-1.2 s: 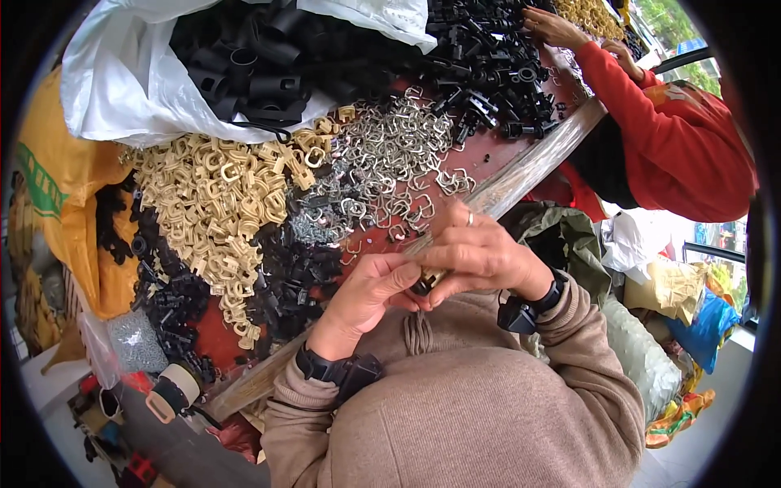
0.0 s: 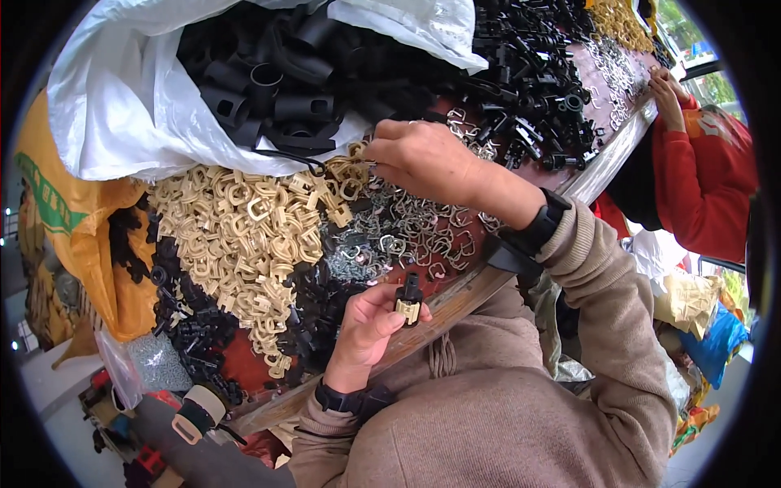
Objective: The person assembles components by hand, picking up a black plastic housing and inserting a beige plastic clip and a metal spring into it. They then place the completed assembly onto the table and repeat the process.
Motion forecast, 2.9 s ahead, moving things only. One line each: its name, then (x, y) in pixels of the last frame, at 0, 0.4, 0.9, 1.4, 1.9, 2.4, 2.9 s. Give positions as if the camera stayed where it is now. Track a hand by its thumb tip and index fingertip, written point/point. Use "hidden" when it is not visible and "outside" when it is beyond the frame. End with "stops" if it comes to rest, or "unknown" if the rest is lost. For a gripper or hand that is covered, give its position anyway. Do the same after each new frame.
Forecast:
black plastic housing with beige clip: (409, 301) (406, 300) (403, 298) (425, 269) (448, 279) (430, 278) (418, 279)
small black plastic piece: hidden hidden hidden (447, 276) (454, 294) hidden hidden
right hand: (385, 167)/(385, 160) (376, 211)/(370, 196) (389, 215)/(385, 204) (448, 293)/(442, 259) (448, 320)/(458, 282) (463, 262)/(469, 235) (412, 117)/(413, 101)

